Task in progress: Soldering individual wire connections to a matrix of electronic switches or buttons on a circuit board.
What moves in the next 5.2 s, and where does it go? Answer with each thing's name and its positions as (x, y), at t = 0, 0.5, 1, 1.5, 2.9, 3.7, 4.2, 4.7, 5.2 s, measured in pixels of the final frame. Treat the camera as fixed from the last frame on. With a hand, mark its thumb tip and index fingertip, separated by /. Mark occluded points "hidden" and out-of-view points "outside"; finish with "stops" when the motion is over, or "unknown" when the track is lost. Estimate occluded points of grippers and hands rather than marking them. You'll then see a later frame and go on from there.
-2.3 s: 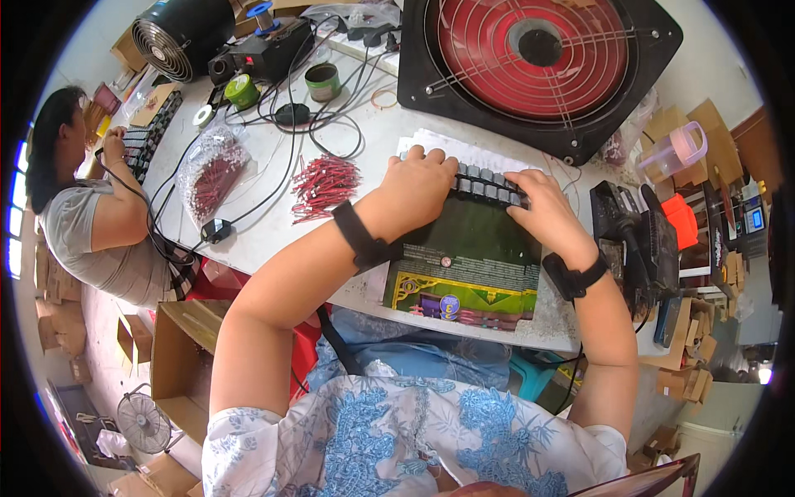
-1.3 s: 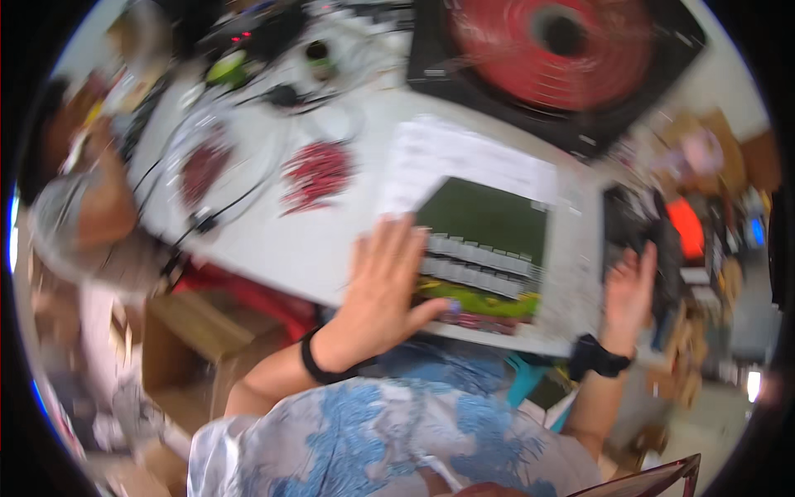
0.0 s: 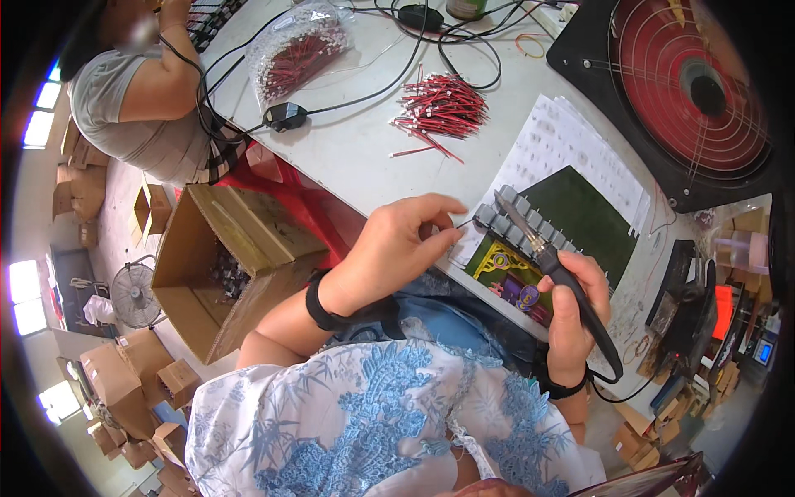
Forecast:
black soldering iron: (562, 276) (564, 285) (561, 284) (566, 283) (559, 291) (562, 292) (562, 293) (565, 287) (571, 285)
left hand: (456, 235)/(460, 220) (454, 231)/(452, 230) (452, 230)/(450, 229) (452, 230)/(450, 229) (460, 238)/(463, 231) (460, 239)/(462, 234) (460, 239)/(462, 235) (460, 238)/(461, 231) (405, 149)/(410, 140)
right hand: (554, 287)/(560, 257) (549, 279)/(565, 270) (540, 277)/(556, 270) (552, 282)/(568, 273) (545, 285)/(562, 280) (548, 287)/(566, 280) (548, 287)/(567, 281) (553, 283)/(568, 278) (563, 280)/(576, 273)

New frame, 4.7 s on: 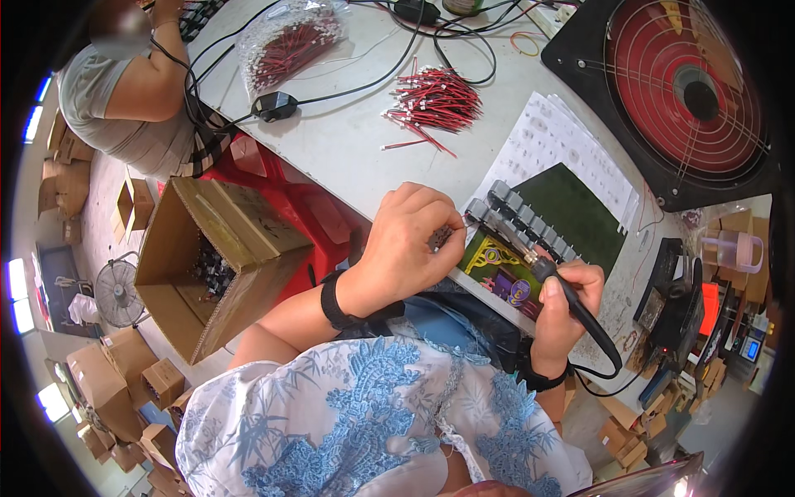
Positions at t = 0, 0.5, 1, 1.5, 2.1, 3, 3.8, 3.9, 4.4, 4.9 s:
black soldering iron: (558, 285) (563, 283) (567, 284) (558, 294) (558, 293) (564, 294) (562, 301) (564, 302) (564, 293) (563, 292)
short red wire lead: hidden hidden (458, 224) (468, 226) (469, 226) (471, 227) (476, 232) (477, 233) (468, 235) (460, 238)
left hand: (454, 234)/(455, 227) (399, 143)/(405, 134) (445, 227)/(448, 217) (453, 234)/(452, 229) (451, 234)/(452, 229) (455, 233)/(456, 227) (463, 240)/(467, 236) (465, 240)/(467, 237) (468, 243)/(471, 232) (415, 144)/(422, 141)
right hand: (546, 280)/(561, 275) (556, 277)/(569, 271) (559, 281)/(572, 278) (542, 286)/(559, 280) (539, 285)/(558, 279) (553, 289)/(568, 285) (547, 293)/(563, 288) (549, 294)/(566, 289) (555, 288)/(568, 285) (560, 289)/(572, 285)

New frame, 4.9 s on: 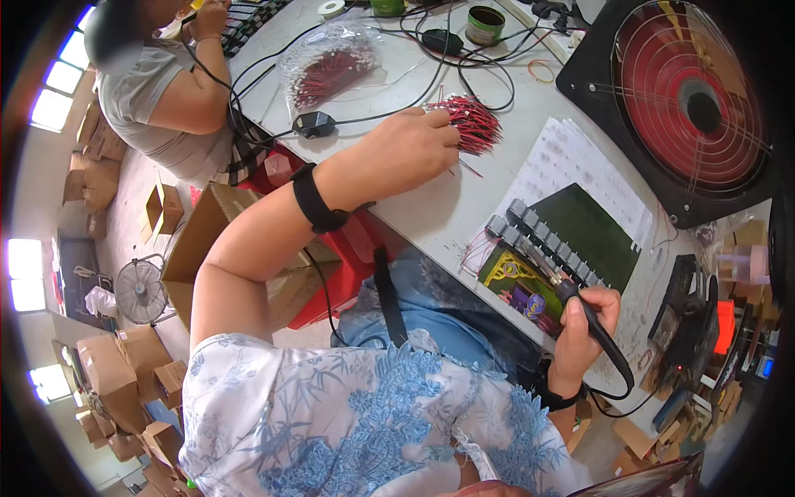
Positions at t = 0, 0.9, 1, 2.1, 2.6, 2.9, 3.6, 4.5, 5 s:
black soldering iron: (576, 303) (577, 315) (575, 314) (583, 316) (581, 320) (583, 321) (585, 317) (587, 321) (584, 325)
left hand: (438, 163)/(445, 160) (488, 255)/(487, 250) (488, 254)/(488, 251) (494, 255)/(496, 250) (499, 261)/(503, 256) (499, 262)/(500, 255) (459, 198)/(470, 186) (499, 260)/(502, 252) (498, 261)/(499, 254)
right hand: (573, 300)/(585, 296) (564, 307)/(580, 303) (562, 307)/(579, 302) (574, 310)/(587, 308) (568, 313)/(583, 308) (571, 313)/(585, 310) (581, 309)/(592, 306) (580, 317)/(591, 314) (571, 316)/(586, 314)

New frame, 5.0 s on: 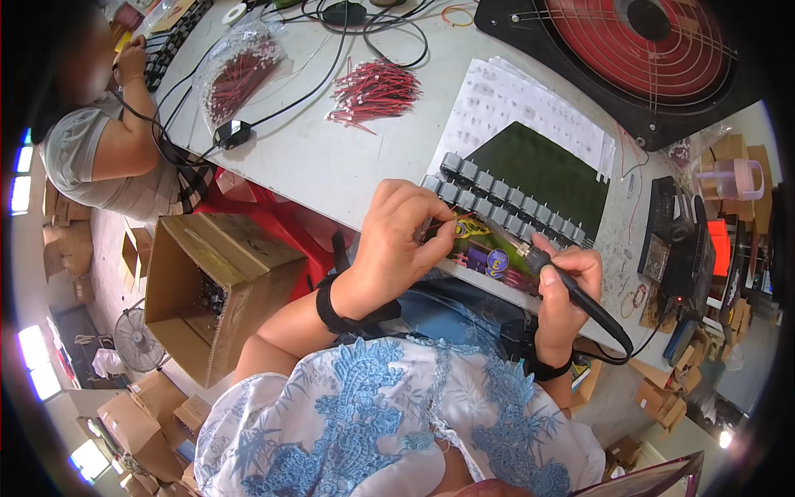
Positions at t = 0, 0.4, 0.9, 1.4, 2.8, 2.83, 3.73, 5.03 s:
left hand: (445, 225)/(443, 218) (446, 224)/(444, 219) (446, 224)/(445, 219) (444, 222)/(444, 218) (460, 237)/(462, 230) (460, 236)/(462, 229) (369, 128)/(372, 115) unknown
right hand: (541, 269)/(557, 264) (541, 269)/(556, 263) (549, 269)/(564, 264) (555, 271)/(568, 269) (558, 273)/(571, 269) (557, 272)/(570, 268) (575, 268)/(581, 265) (548, 276)/(564, 272)

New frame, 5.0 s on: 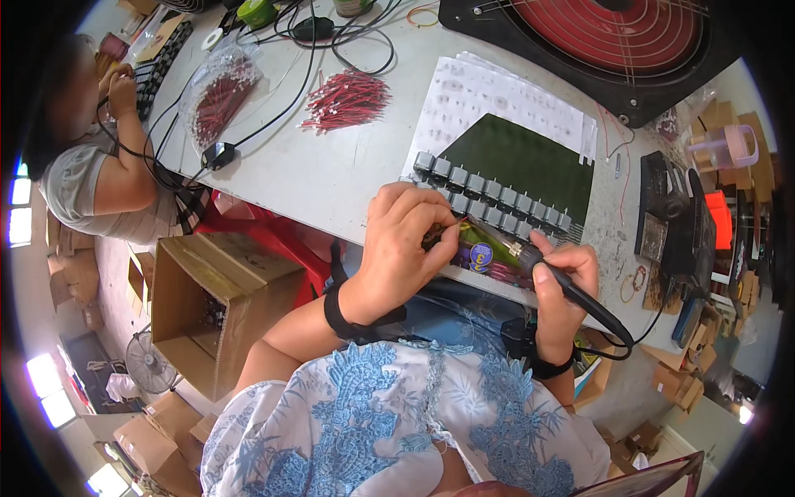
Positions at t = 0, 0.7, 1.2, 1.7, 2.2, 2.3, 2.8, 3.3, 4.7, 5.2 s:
black soldering iron: (554, 276) (564, 274) (564, 277) (564, 278) (567, 277) (567, 276) (574, 272) (573, 263) (568, 282) (565, 283)
short red wire lead: hidden hidden hidden hidden hidden hidden hidden (373, 169) (474, 226) (474, 228)
right hand: (535, 266)/(552, 260) (551, 267)/(566, 263) (552, 269)/(567, 264) (547, 269)/(563, 264) (554, 269)/(567, 266) (555, 268)/(568, 264) (572, 267)/(577, 264) (573, 262)/(578, 258) (555, 274)/(570, 269) (549, 273)/(566, 269)

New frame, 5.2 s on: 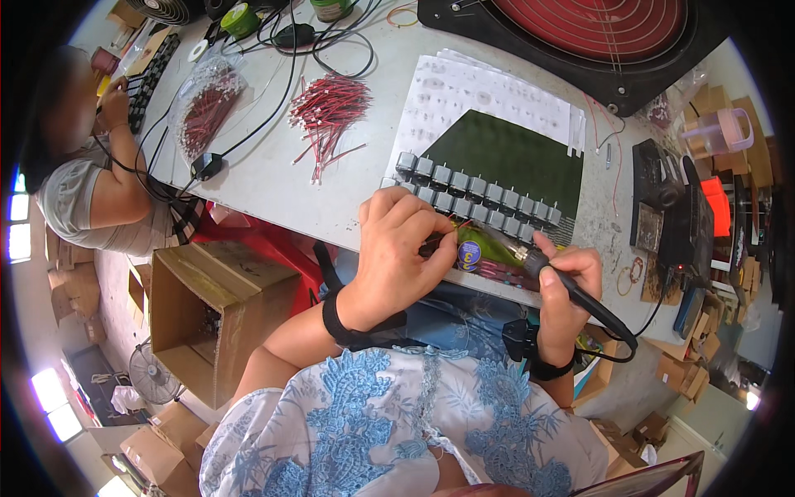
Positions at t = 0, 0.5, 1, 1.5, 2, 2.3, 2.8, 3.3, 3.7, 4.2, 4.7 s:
black soldering iron: (556, 278) (563, 278) (566, 282) (563, 282) (567, 280) (568, 277) (574, 273) (572, 281) stops
short red wire lead: hidden hidden hidden hidden hidden hidden hidden (460, 228) (477, 231) (476, 231) hidden
left hand: (445, 236)/(444, 233) (447, 237)/(446, 231) (459, 242)/(463, 236) (457, 242)/(460, 235) (459, 243)/(462, 236) (462, 247)/(462, 234) (342, 156)/(343, 151) (441, 233)/(443, 227) (462, 241)/(463, 233) (461, 239)/(461, 232) unknown
right hand: (540, 269)/(557, 264) (552, 272)/(565, 268) (556, 272)/(568, 267) (549, 273)/(565, 270) (556, 272)/(568, 268) (559, 270)/(570, 266) (573, 268)/(579, 265) (566, 272)/(577, 269) (557, 279)/(571, 275) stops

